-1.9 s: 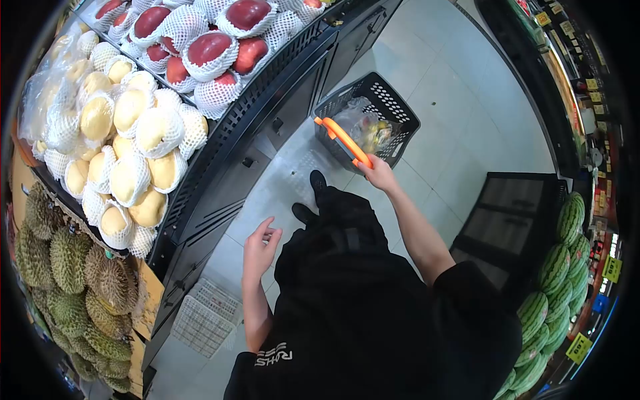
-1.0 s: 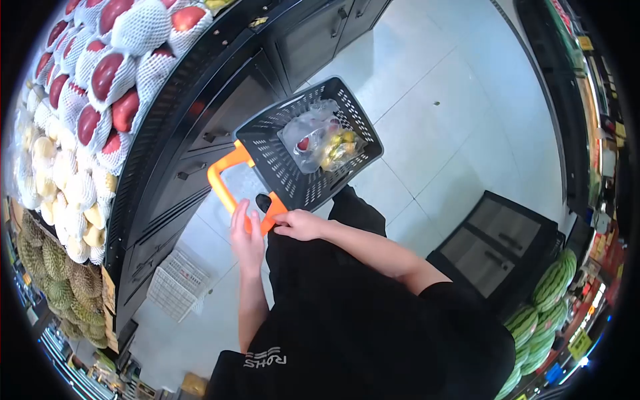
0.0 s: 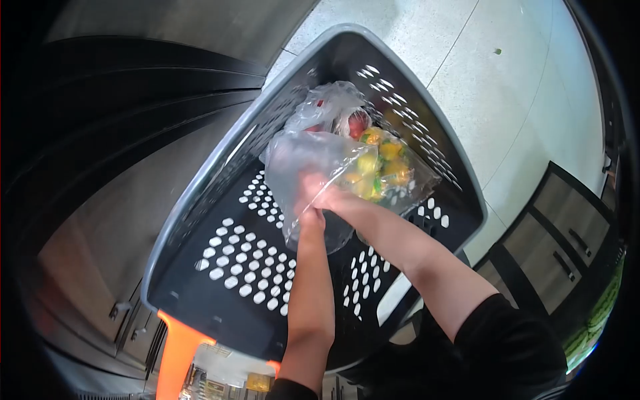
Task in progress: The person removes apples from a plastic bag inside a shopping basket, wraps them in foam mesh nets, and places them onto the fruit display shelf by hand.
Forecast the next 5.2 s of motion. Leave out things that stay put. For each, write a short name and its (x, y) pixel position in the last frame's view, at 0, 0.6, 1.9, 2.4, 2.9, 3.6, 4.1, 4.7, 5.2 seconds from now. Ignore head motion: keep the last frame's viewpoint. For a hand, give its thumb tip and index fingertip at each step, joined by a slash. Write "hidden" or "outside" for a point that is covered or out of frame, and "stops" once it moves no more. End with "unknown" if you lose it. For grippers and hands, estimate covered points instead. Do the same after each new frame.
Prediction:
red apple in white foam net: (302, 172) (304, 161) (279, 279) hidden hidden hidden outside outside hidden
left hand: (302, 186)/(303, 180) (297, 160)/(302, 155) (268, 290)/(254, 249) unknown
right hand: (297, 186)/(301, 183) (312, 149)/(317, 157) (303, 303)/(303, 266) unknown

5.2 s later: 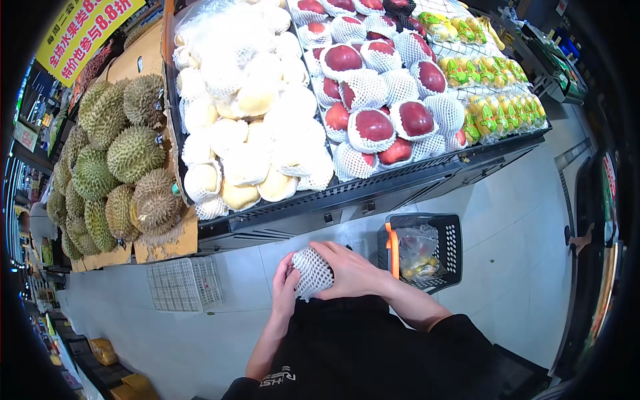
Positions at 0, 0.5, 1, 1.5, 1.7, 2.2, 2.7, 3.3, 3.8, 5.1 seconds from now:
red apple in white foam net: (311, 272) (313, 235) (279, 173) (311, 51) (324, 16) (333, 26) (335, 31) stops
left hand: (294, 270)/(295, 252) (287, 246)/(304, 215) (277, 191)/(267, 148) (312, 46)/(299, 32) (327, 7)/(319, 6) (334, 19)/(330, 23) (329, 24)/(321, 34) (331, 25)/(320, 35) (336, 53)/(325, 38) (299, 281)/(300, 270)
right hand: (320, 294)/(314, 244) (319, 262)/(310, 200) (287, 202)/(267, 133) (324, 70)/(307, 16) (338, 32)/outside (343, 39)/(328, 6) (345, 40)/(327, 11) (343, 41)/(335, 12) (349, 33)/(344, 13) (389, 285)/(398, 280)

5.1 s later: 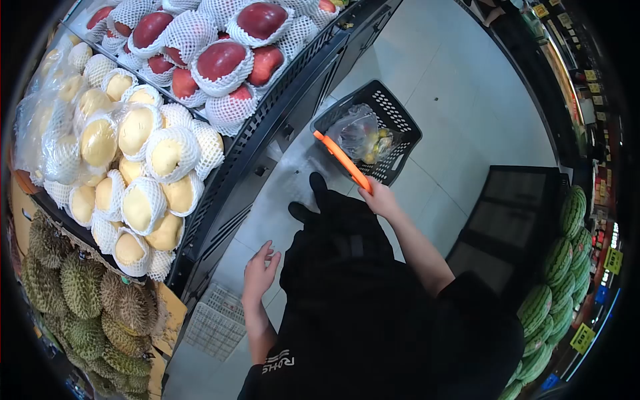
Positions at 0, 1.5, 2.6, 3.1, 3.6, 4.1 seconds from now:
black shopping basket with orange handle: (368, 135) (374, 137) (351, 146) stops
clear plastic bag: (353, 131) (353, 131) (357, 127) (347, 151) (341, 157) (342, 160)
left hand: (279, 255)/(271, 243) (359, 183)/(336, 176) (357, 135)/(352, 135) (332, 141)/(324, 142) (333, 138)/(322, 140) (329, 151)/(325, 151)
right hand: (360, 190)/(365, 178) (418, 172)/(415, 169) (358, 138)/(356, 139) (336, 136)/(336, 132) (331, 148)/(331, 145) (339, 144)/(336, 142)

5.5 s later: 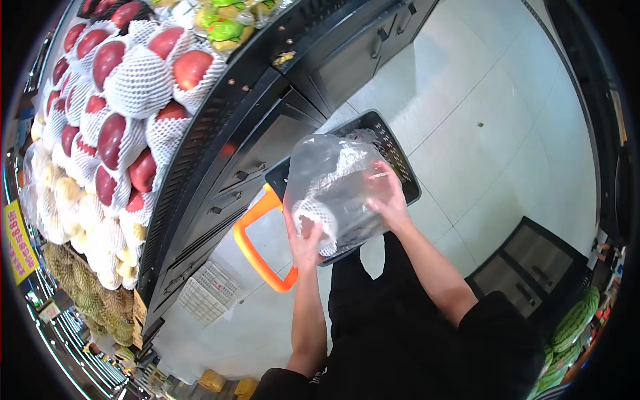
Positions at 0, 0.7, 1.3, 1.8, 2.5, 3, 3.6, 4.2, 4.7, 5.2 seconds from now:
red apple in white foam net: (314, 226) (348, 286) (249, 337) (259, 324) (272, 342) (265, 351) (256, 326) (258, 330) (260, 329) (269, 346)
clear plastic bag: (335, 188) (319, 227) (339, 254) (382, 247) (324, 230) (323, 224) (354, 198) (337, 198) (340, 202) (333, 181)
left hand: (318, 225)/(287, 208) (336, 283)/(347, 267) (230, 347)/(240, 305) (234, 328)/(243, 291) (246, 349)/(259, 311) (233, 348)/(246, 325) (228, 327)/(237, 298) (232, 340)/(245, 308) (233, 337)/(247, 309) (258, 359)/(255, 315)
right hand: (361, 203)/(376, 162) (324, 237)/(325, 231) (298, 371)/(289, 359) (328, 333)/(320, 320) (283, 337)/(267, 315) (316, 315)/(306, 298) (379, 233)/(370, 225) (337, 242)/(331, 234) (334, 255)/(336, 236) (267, 331)/(255, 314)

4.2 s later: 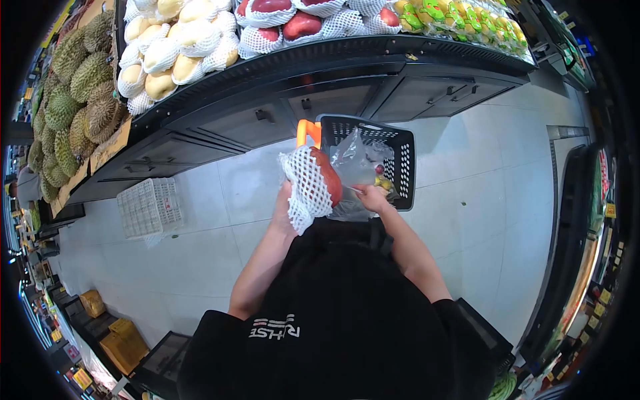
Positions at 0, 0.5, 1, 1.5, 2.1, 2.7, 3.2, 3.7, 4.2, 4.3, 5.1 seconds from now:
red apple in white foam net: (311, 185) (308, 189) (323, 199) (318, 203) (334, 225) (328, 260) (249, 259) (176, 237) (168, 214) (169, 207) (202, 127)
clear plastic bag: (350, 175) (349, 181) (358, 160) stops
left hand: (281, 178)/(307, 162) (277, 180)/(303, 166) (315, 200)/(323, 167) (331, 229)/(303, 158) (322, 223)/(343, 194) (299, 241)/(325, 227) (206, 279)/(227, 222) (170, 247)/(161, 235) (162, 223)/(157, 207) (162, 214)/(157, 199) (202, 113)/(196, 105)
right hand: (357, 190)/(353, 183) (348, 199)/(354, 189) (353, 169)/(348, 152) (342, 179)/(338, 176) (366, 209)/(356, 192) (337, 291)/(342, 224) (254, 274)/(256, 222) (179, 233)/(186, 206) (172, 202)/(179, 184) (173, 192)/(180, 182) (209, 114)/(206, 114)

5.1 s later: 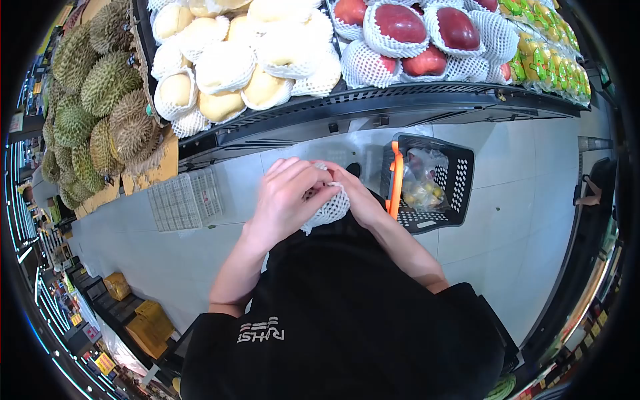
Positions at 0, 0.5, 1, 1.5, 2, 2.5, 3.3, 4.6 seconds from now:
red apple in white foam net: (324, 200) (333, 159) (264, 84) outside outside outside outside hidden
left hand: (332, 191)/(326, 183) (346, 192)/(352, 155) (256, 151)/(281, 64) (336, 73)/outside unknown
right hand: (325, 176)/(310, 165) (352, 181)/(335, 136) (277, 159)/(299, 51) (362, 72)/outside unknown

